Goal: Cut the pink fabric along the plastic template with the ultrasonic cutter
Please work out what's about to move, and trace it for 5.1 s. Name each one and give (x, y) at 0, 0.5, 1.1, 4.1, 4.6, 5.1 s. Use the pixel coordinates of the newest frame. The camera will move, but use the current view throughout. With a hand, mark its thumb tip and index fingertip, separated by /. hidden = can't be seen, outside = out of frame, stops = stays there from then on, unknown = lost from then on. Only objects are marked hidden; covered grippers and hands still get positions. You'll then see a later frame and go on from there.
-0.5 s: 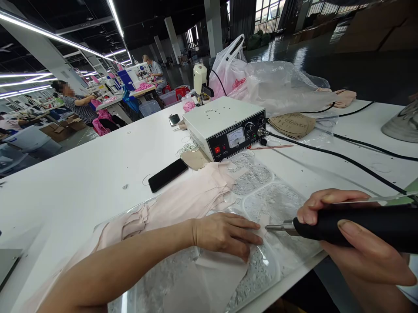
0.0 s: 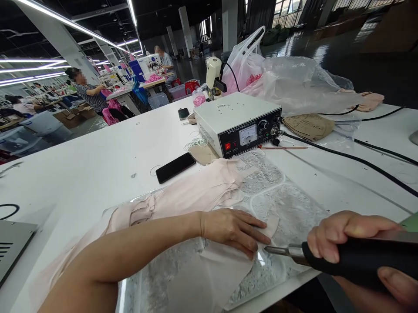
black handheld ultrasonic cutter: (353, 259) (344, 261) (335, 262) (322, 222) (318, 224) (315, 219)
sheer pale pink fabric piece: (221, 268) (219, 268) (220, 272) (237, 260) stops

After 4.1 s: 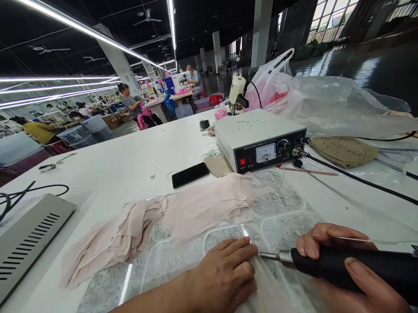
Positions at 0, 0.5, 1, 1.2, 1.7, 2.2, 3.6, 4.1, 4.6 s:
black handheld ultrasonic cutter: (343, 265) (339, 267) (333, 260) (328, 260) (326, 258) (323, 256) (374, 280) (365, 274) (357, 269)
left hand: (257, 289)/(248, 278) (262, 293)/(249, 278) (261, 293)/(249, 279) (262, 295)/(250, 280) (262, 295)/(252, 281) (262, 296)/(251, 281) (260, 286)/(267, 261) (260, 287)/(269, 266) (266, 290)/(271, 268)
right hand: (343, 257)/(338, 240) (353, 265)/(335, 243) (345, 256)/(339, 239) (342, 258)/(334, 241) (340, 256)/(333, 244) (329, 254)/(327, 244) (364, 267)/(351, 257) unknown

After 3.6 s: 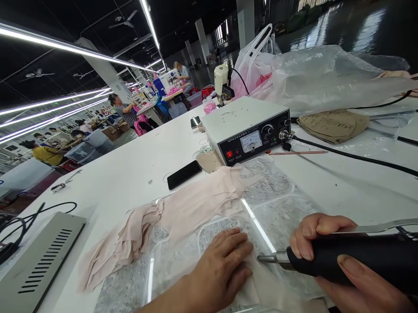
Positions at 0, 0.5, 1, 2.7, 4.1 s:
black handheld ultrasonic cutter: (343, 256) (334, 253) (325, 249) (325, 256) hidden
left hand: (250, 273)/(256, 249) (251, 274)/(259, 253) (256, 276)/(261, 255) (257, 279)/(260, 258) (254, 278)/(258, 263)

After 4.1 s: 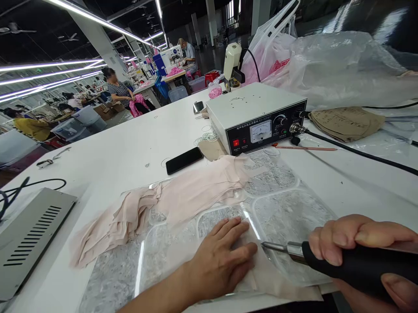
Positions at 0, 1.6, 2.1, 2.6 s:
sheer pale pink fabric piece: (229, 258) (215, 248) (216, 249) (214, 245)
left hand: (252, 264)/(256, 250) (249, 275)/(257, 260) (252, 278)/(257, 259) (255, 282)/(259, 261)

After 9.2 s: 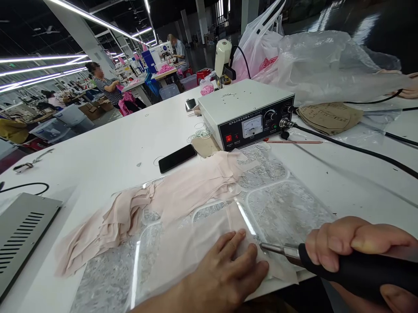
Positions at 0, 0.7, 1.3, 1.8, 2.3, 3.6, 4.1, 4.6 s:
black handheld ultrasonic cutter: (348, 265) (345, 261) (356, 261) (353, 259) (349, 258) (338, 253) (343, 263) hidden
left hand: (260, 289)/(268, 264) (259, 288)/(267, 265) (257, 284)/(265, 263) (256, 280)/(263, 262) (256, 280)/(262, 265) (255, 282)/(261, 267) stops
right hand: (369, 264)/(358, 253) (377, 298)/(352, 256) (370, 257)/(347, 243) unknown

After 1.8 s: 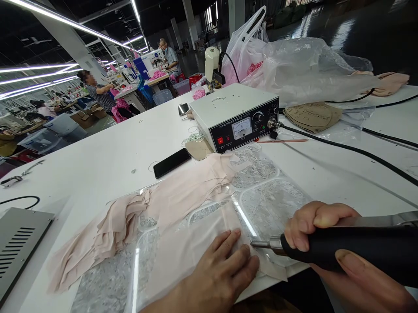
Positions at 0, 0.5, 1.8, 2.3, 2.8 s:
black handheld ultrasonic cutter: (332, 248) (329, 247) (320, 243) (327, 253) hidden

